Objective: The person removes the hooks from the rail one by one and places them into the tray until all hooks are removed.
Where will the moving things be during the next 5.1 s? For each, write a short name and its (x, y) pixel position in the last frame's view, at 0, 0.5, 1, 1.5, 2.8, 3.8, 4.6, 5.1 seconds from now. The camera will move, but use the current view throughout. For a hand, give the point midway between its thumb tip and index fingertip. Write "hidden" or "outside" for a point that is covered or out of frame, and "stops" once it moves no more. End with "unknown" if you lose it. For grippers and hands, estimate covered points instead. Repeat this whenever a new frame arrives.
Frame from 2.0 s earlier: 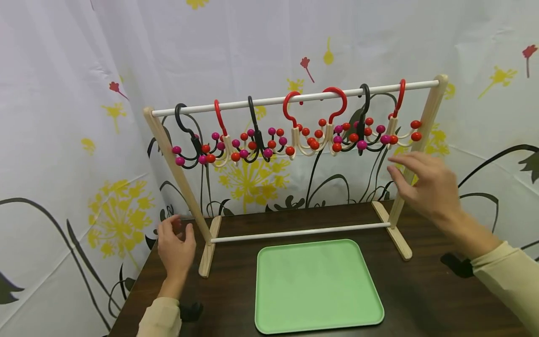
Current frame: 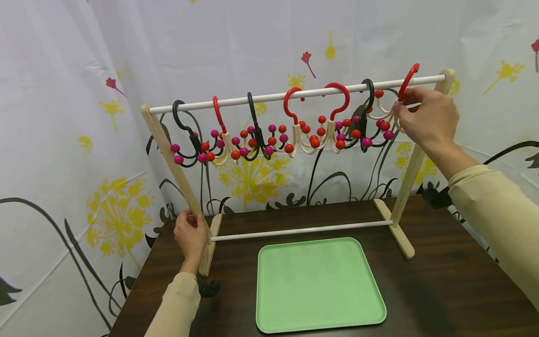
red and cream multi-prong hook: (397, 110) (411, 103) (439, 136) (374, 231) (347, 244) stops
right hand: (386, 99) (400, 94) (423, 129) (365, 225) (337, 239) (363, 121) (349, 120) (353, 117)

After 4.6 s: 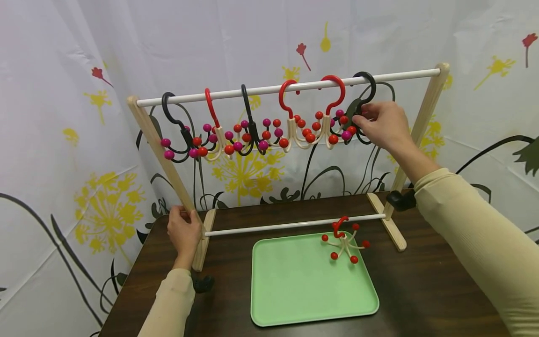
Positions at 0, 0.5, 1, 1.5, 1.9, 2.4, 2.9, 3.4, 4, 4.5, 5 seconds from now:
black hook with magenta balls: (357, 117) (360, 114) (372, 109) (393, 108) (405, 153) (380, 247) (364, 277) (361, 274) (362, 271) stops
right hand: (344, 115) (349, 112) (360, 106) (380, 107) (389, 151) (365, 242) (351, 271) (347, 268) (349, 264) (359, 263) (362, 179)

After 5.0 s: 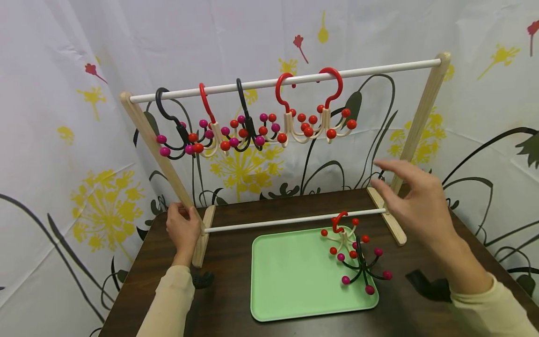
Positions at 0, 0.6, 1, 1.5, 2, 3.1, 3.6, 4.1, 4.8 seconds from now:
red and cream multi-prong hook: (326, 115) (326, 115) (327, 116) (327, 116) (333, 110) (379, 200) (347, 280) (342, 286) (344, 286)
right hand: (360, 174) (327, 105) (315, 114) (316, 115) (321, 110) (368, 200) (334, 277) (326, 286) (329, 281)

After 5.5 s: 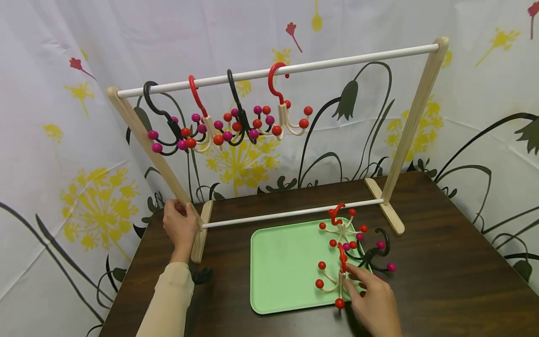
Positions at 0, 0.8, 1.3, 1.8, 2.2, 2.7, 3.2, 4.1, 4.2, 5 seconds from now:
black hook with magenta balls: (371, 254) (369, 247) (365, 251) (356, 257) stops
red and cream multi-prong hook: (283, 111) (283, 111) (283, 111) (283, 111) (283, 111) (283, 111) (283, 111) (288, 110) (289, 110) (318, 101)
right hand: (332, 271) (357, 253) (352, 253) (344, 257) (354, 254) (343, 207) (292, 116) (273, 109) (274, 109) (301, 100)

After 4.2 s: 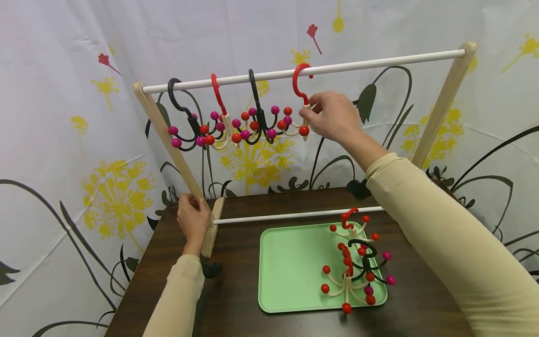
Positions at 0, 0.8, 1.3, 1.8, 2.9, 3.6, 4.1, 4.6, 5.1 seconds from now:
red and cream multi-prong hook: (307, 111) (336, 103) (337, 114) (319, 193) (323, 247) (325, 253) stops
right hand: (292, 109) (320, 102) (323, 116) (305, 191) (309, 244) (317, 246) (318, 243) (316, 230) (290, 162)

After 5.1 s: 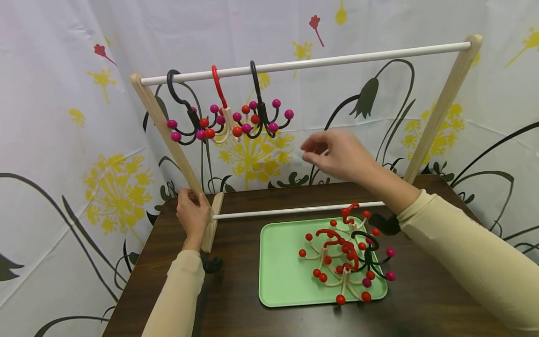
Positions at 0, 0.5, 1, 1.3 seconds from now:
black hook with magenta balls: (262, 110) (262, 110) (264, 110) (278, 107)
right hand: (292, 157) (257, 103) (252, 110) (266, 108)

